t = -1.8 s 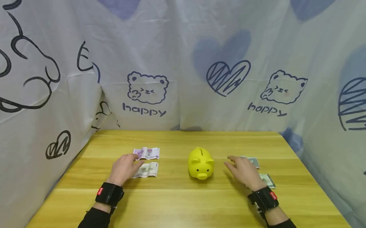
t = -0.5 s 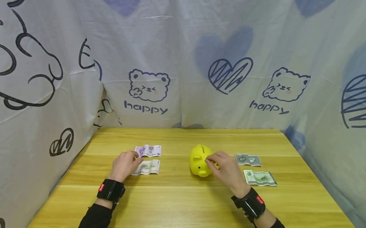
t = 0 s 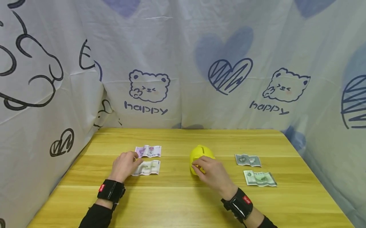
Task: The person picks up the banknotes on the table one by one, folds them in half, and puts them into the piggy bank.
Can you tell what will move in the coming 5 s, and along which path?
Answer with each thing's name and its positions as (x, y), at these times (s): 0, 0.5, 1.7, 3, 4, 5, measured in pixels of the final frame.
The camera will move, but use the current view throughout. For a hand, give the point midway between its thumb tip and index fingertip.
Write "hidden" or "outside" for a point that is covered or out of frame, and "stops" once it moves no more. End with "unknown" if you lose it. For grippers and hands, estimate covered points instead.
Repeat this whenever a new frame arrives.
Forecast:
pale white banknote: (147, 168) (147, 168) (147, 168) (146, 168) (148, 164) (153, 160)
right hand: (190, 164) (176, 172) (163, 172) (158, 166) (158, 162) (161, 154)

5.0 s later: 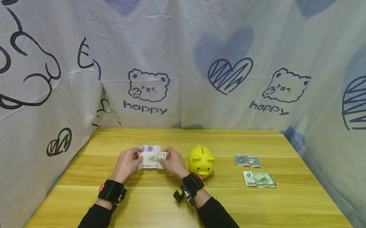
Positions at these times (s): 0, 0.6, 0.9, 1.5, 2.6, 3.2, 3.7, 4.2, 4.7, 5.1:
left hand: (143, 152) (145, 151) (147, 151) (153, 151) (155, 151) (156, 151) stops

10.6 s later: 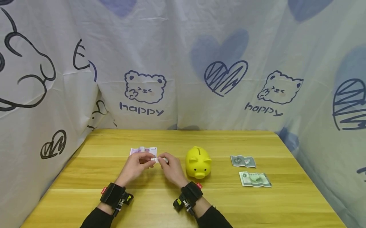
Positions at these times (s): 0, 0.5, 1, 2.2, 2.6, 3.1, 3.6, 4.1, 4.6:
pale white banknote: (158, 160) (160, 160) (160, 160) (164, 157) (164, 155) (164, 156) (167, 156) (170, 157) (176, 155)
left hand: (156, 157) (156, 158) (156, 158) (159, 160) (160, 159) (161, 160) (160, 159) (163, 156) (168, 153)
right hand: (158, 156) (157, 157) (158, 158) (160, 155) (158, 155) (159, 157) (163, 158) (168, 160) (172, 158)

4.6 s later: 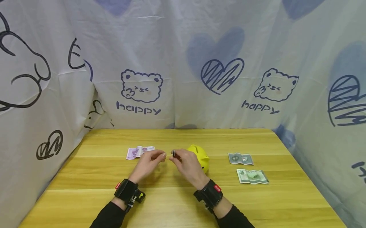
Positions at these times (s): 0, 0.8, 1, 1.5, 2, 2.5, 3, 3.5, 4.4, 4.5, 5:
pale white banknote: (174, 154) (182, 152) (184, 151) (190, 149) (195, 148) (200, 147) (205, 145) stops
left hand: (165, 152) (173, 153) (175, 154) (179, 153) (182, 150) (185, 151) (189, 152) (190, 152) (195, 151) stops
right hand: (170, 156) (177, 153) (178, 153) (183, 151) (189, 150) (193, 151) (198, 148) stops

